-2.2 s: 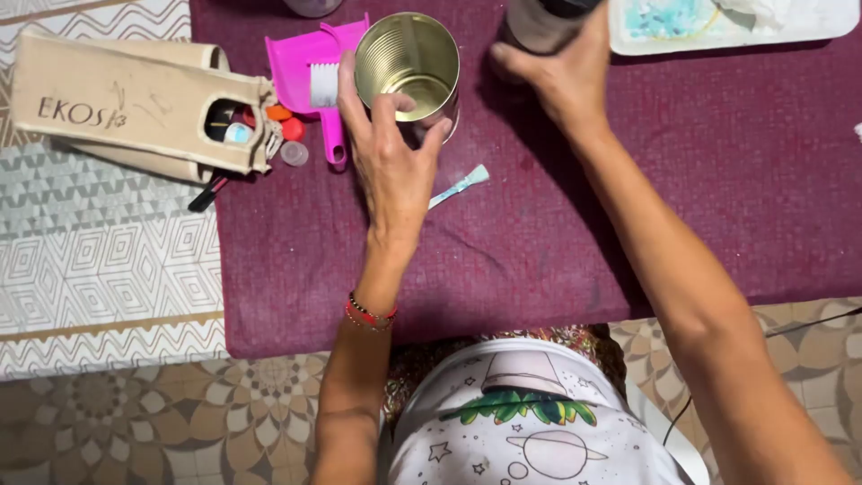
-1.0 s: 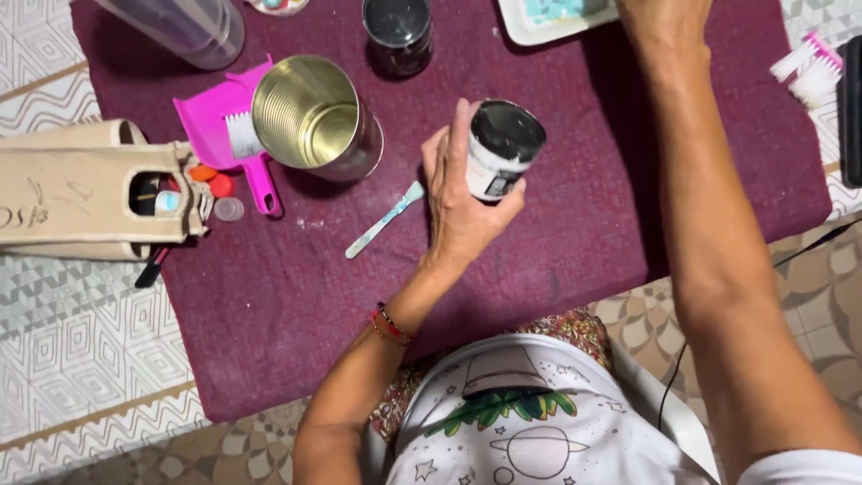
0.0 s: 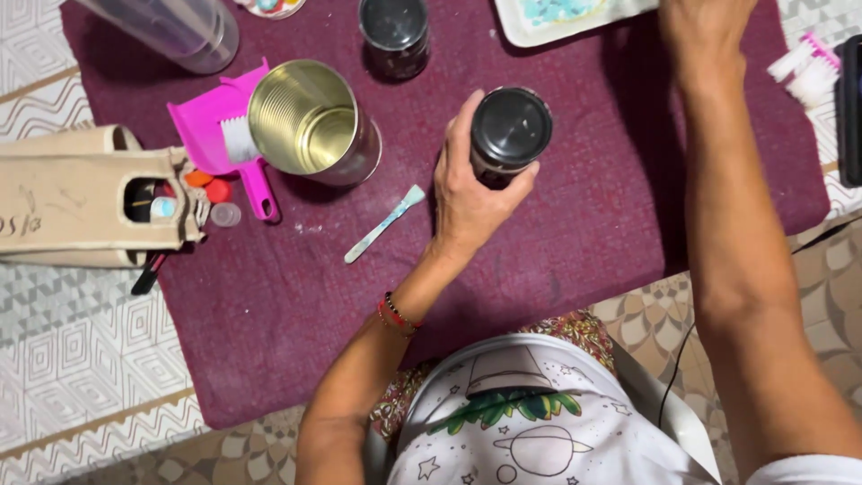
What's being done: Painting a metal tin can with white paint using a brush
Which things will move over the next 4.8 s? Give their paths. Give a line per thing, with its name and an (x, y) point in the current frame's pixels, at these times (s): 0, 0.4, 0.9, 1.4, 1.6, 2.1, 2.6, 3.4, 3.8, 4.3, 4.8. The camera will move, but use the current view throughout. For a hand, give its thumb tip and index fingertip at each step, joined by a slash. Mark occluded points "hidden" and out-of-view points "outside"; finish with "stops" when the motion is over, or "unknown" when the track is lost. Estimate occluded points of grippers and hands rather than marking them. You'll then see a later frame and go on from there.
small jar of white paint: (504, 148) (470, 141) (480, 163) (489, 217) (490, 186) (454, 132) (462, 133) (471, 125) stops
black jar lid with paint-stained inside: (512, 125) (480, 125) (489, 145) (501, 188) (488, 172) (456, 121) (482, 120) (544, 103) (531, 104) stops
pale paintbrush with blue stains: (385, 224) (385, 224) (385, 224) (385, 224) (385, 224) (385, 224) (385, 224) (397, 211) (399, 221) (544, 100) (505, 116)
left hand: (535, 168)/(476, 97) (459, 136)/(446, 108) (491, 157)/(463, 110) (486, 238)/(517, 187) (504, 217)/(498, 132) (484, 142)/(393, 86) (500, 151)/(396, 94) (406, 227)/(389, 194) (392, 243)/(379, 211) (402, 188)/(337, 182) (344, 168)/(335, 141)

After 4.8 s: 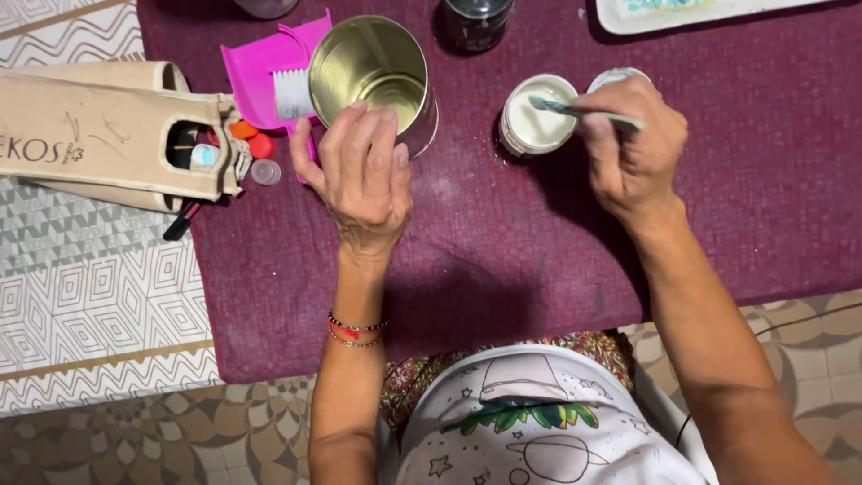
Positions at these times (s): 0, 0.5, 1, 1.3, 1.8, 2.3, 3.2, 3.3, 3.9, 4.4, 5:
ribbed metal tin can: (373, 85) (369, 83) (363, 97) (343, 123) (400, 119) (419, 96) (451, 140) stops
pale paintbrush with blue stains: (586, 113) (572, 113) (632, 68) (627, 59) (629, 58) (640, 66) (647, 66) (637, 60) (526, 90) stops
left hand: (397, 146)/(392, 115) (398, 145)/(391, 116) (435, 138)/(383, 111) (402, 148)/(374, 156) (400, 127)/(367, 109) (371, 86)/(338, 33) (439, 183)/(378, 128) (440, 184)/(383, 133) (442, 193)/(383, 120) (445, 194)/(379, 126) (444, 189)/(366, 143)
right hand: (592, 114)/(577, 104) (575, 112)/(566, 113) (672, 37)/(650, 55) (664, 32)/(647, 46) (688, 32)/(658, 38) (706, 38)/(671, 52) (723, 38)/(679, 54) (715, 31)/(669, 48) (598, 58)/(562, 69) (582, 57)/(552, 66) (595, 61)/(561, 67)

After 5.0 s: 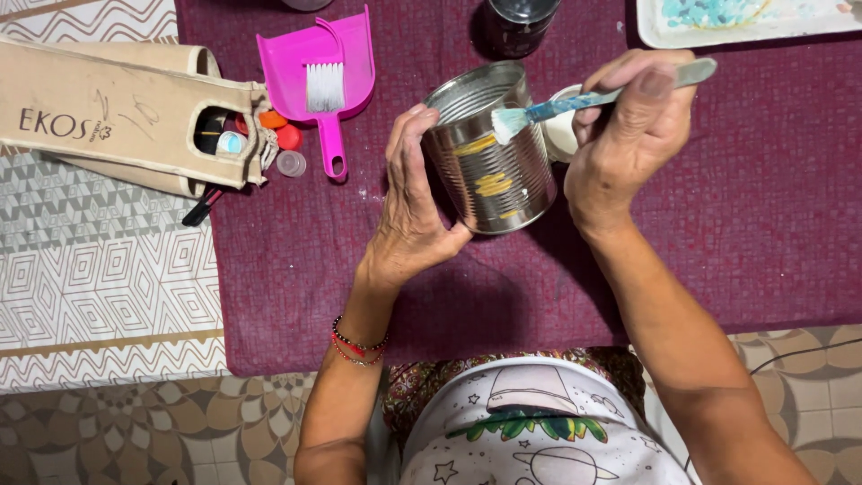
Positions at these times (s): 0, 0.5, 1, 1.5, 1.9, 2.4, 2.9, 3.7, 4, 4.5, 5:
ribbed metal tin can: (489, 148) (472, 139) (468, 141) (467, 139) (472, 139) (470, 135) (475, 138) (468, 138) (475, 137) stops
pale paintbrush with blue stains: (603, 97) (591, 110) (545, 134) (574, 105) (581, 114) (480, 197) (598, 82) (501, 201) (582, 117) (553, 157) (591, 118)
left hand: (478, 194)/(413, 141) (471, 200)/(402, 124) (466, 196)/(413, 131) (468, 191)/(397, 160) (474, 196)/(413, 131) (483, 197)/(389, 160) (469, 188)/(401, 154) (469, 190)/(402, 158) (471, 191)/(402, 164) (472, 194)/(411, 151) (475, 198)/(404, 151)
right hand: (665, 72)/(620, 77) (642, 104)/(614, 99) (579, 136)/(562, 126) (609, 98)/(587, 97) (601, 133)/(586, 132) (486, 237)/(480, 208) (644, 66)/(599, 68) (496, 224)/(497, 200) (623, 115)/(586, 109) (572, 178)/(564, 179) (623, 130)/(596, 127)

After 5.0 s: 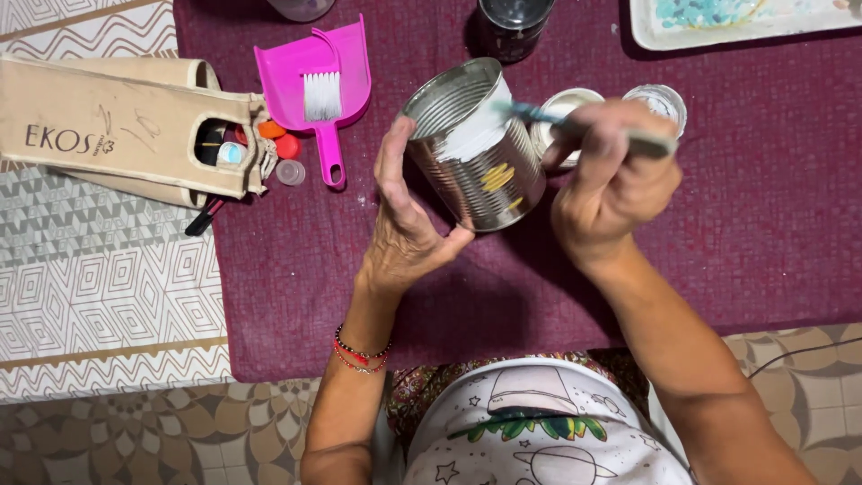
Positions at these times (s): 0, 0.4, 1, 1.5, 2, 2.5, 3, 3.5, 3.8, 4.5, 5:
ribbed metal tin can: (473, 144) (465, 140) (467, 138) (460, 131) (460, 133) (452, 130) (447, 127) (448, 127) (447, 126) (438, 124) (432, 121)
pale paintbrush with blue stains: (582, 125) (529, 169) (590, 88) (470, 211) (546, 137) (502, 180) (533, 149) (495, 196) (518, 164) (473, 223) (569, 100)
left hand: (472, 203)/(399, 160) (473, 194)/(390, 158) (463, 195)/(361, 167) (472, 191)/(353, 170) (460, 187)/(347, 159) (460, 185)/(345, 166) (450, 180)/(340, 161) (455, 181)/(338, 162) (448, 183)/(342, 162) (461, 180)/(331, 158) (440, 179)/(326, 154)
right hand: (614, 137)/(588, 133) (543, 191)/(540, 180) (618, 87)/(587, 81) (473, 248)/(469, 223) (573, 130)/(548, 123) (507, 200)/(498, 182) (551, 146)/(533, 146) (506, 213)/(498, 196) (535, 172)/(520, 168) (482, 238)/(469, 222) (593, 97)/(569, 98)

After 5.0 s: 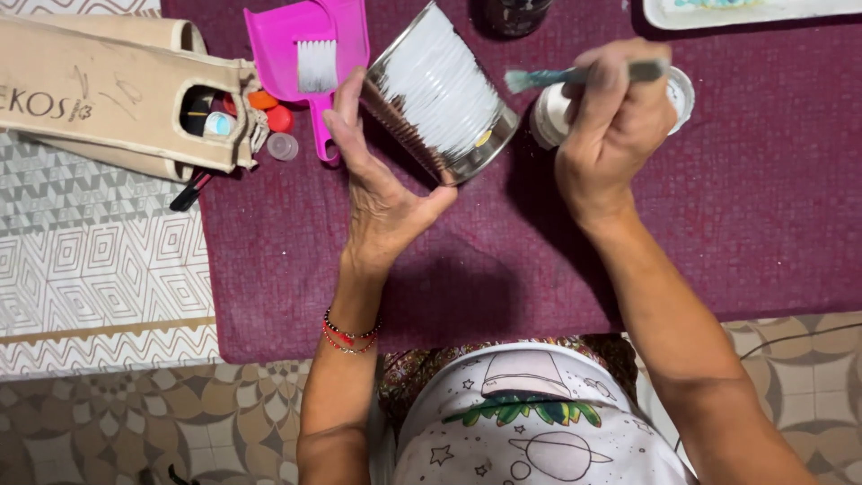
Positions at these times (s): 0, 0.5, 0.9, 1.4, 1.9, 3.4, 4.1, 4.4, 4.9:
pale paintbrush with blue stains: (585, 75) (476, 212) (569, 88) (495, 191) (563, 113) (688, 36) (459, 183) (516, 146) (504, 163)
left hand: (442, 159)/(326, 123) (442, 156)/(319, 117) (438, 158)/(320, 115) (444, 160)/(333, 105) (442, 163)/(352, 84) (449, 160)/(346, 87) (468, 173)/(345, 101) (470, 161)/(352, 90) (460, 169)/(356, 97)
right hand: (611, 72)/(583, 74) (492, 220)/(481, 217) (591, 80)/(568, 89) (510, 198)/(496, 189) (591, 100)/(562, 113) outside/(711, 37) (450, 223)/(453, 194) (543, 156)/(523, 147) (522, 177)/(513, 163)

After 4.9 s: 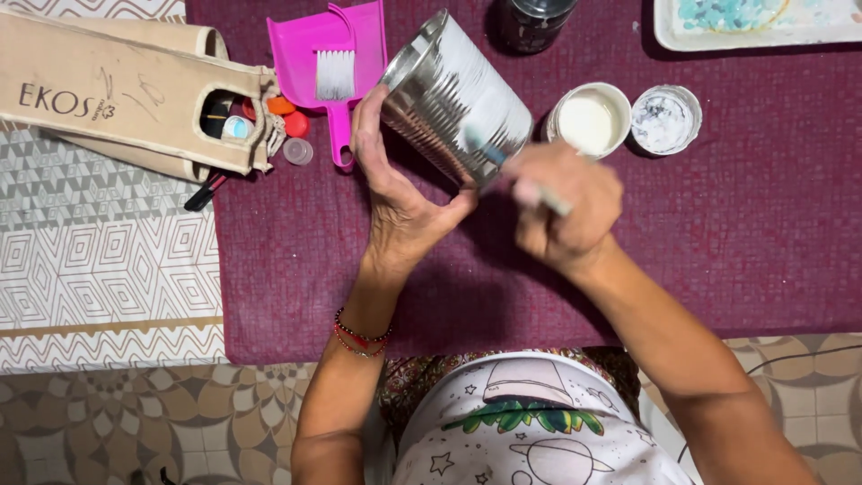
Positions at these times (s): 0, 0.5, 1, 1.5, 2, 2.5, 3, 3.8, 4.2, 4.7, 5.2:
ribbed metal tin can: (455, 101) (460, 103) (460, 103) (461, 104) (467, 107) (472, 109) (472, 111) (459, 104) stops
pale paintbrush with blue stains: (517, 172) (584, 93) (581, 108) (523, 156) (502, 186) (559, 140) (595, 101) (545, 140) (565, 120) (621, 83) (603, 98)
left hand: (471, 177)/(375, 105) (470, 174)/(388, 109) (469, 164)/(382, 138) (478, 163)/(385, 159) (480, 181)/(416, 111) (473, 172)/(401, 164) (471, 172)/(403, 173) (458, 163)/(396, 174) (463, 164)/(404, 174) stops
right hand: (535, 187)/(526, 173) (611, 105)/(583, 94) (600, 117)/(576, 120) (554, 171)/(537, 161) (517, 207)/(508, 180) (577, 159)/(560, 135) (631, 102)/(598, 89) (564, 171)/(550, 145) (612, 131)/(573, 119) (669, 97)/(636, 80) (646, 114)/(612, 107)

